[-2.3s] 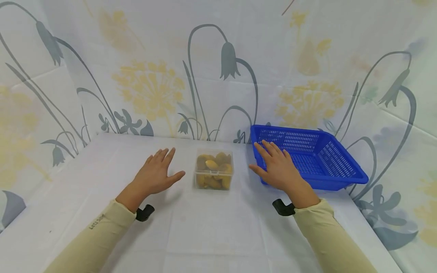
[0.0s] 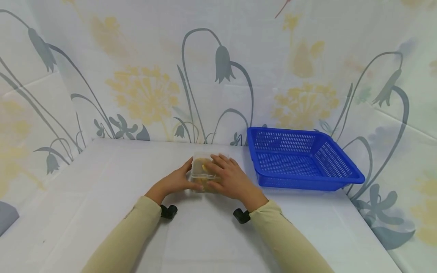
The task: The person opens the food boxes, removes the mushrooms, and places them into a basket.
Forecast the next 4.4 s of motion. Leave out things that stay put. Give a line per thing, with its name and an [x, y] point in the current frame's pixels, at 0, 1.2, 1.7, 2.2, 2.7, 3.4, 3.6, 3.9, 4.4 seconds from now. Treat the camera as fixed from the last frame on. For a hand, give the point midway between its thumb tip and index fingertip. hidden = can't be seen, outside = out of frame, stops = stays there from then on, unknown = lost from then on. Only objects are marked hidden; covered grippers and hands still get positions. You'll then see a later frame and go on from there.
right hand: [208, 173] [208, 176] [208, 176] [210, 171] [212, 164] [227, 138] [231, 137] [232, 142] [229, 152]

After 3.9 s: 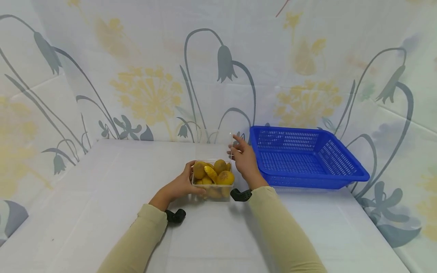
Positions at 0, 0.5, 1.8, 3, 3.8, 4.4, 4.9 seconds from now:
yellow mushroom: [225, 178] [225, 178] [225, 178] [224, 177] [226, 173] [231, 167] [239, 159]
right hand: [234, 141] [232, 151] [228, 147] [225, 176] [228, 171] [235, 160] [245, 152]

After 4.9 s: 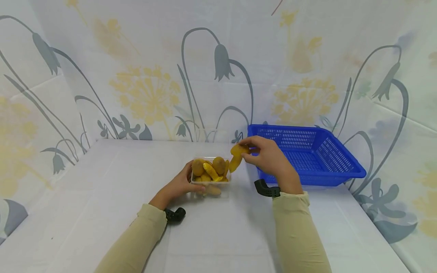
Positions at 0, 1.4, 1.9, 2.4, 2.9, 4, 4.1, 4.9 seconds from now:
yellow mushroom: [237, 157] [272, 149] [275, 152] [275, 159] [274, 163] [277, 168] stops
right hand: [242, 150] [279, 140] [280, 144] [279, 152] [278, 158] [276, 157] [274, 157] [264, 154]

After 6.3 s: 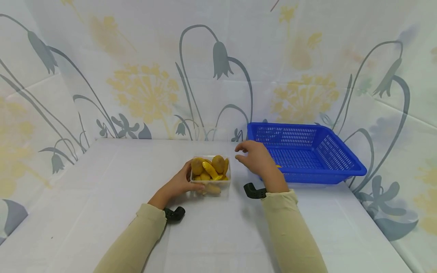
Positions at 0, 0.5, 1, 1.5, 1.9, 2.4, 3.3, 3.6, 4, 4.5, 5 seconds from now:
yellow mushroom with brownish cap: [218, 162] [218, 162] [218, 162] [218, 163] [218, 163] [218, 163] [219, 161] [220, 160] [221, 159] [225, 157] [229, 155]
right hand: [237, 155] [231, 155] [226, 157] [220, 160] [217, 164] [216, 165] [218, 161] [220, 160] [222, 159] [226, 155] [232, 151]

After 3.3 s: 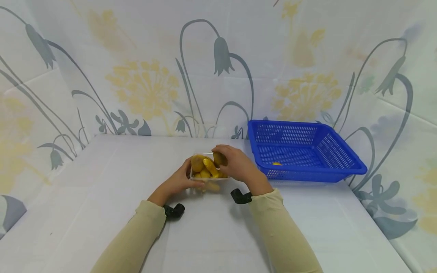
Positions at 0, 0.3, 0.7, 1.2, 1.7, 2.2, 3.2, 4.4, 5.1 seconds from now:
yellow mushroom with brownish cap: [219, 159] [220, 158] [222, 157] [225, 155] [230, 153] [237, 149] [264, 142] [273, 149] [271, 156]
right hand: [218, 159] [220, 158] [222, 156] [226, 152] [232, 149] [241, 145] [271, 136] [279, 145] [276, 152]

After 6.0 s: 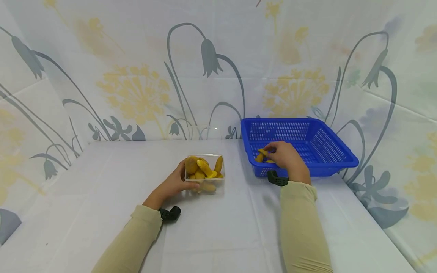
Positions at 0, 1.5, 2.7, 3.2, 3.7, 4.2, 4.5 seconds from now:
right hand: [267, 154] [244, 149] [218, 158] [207, 161] [200, 166] stops

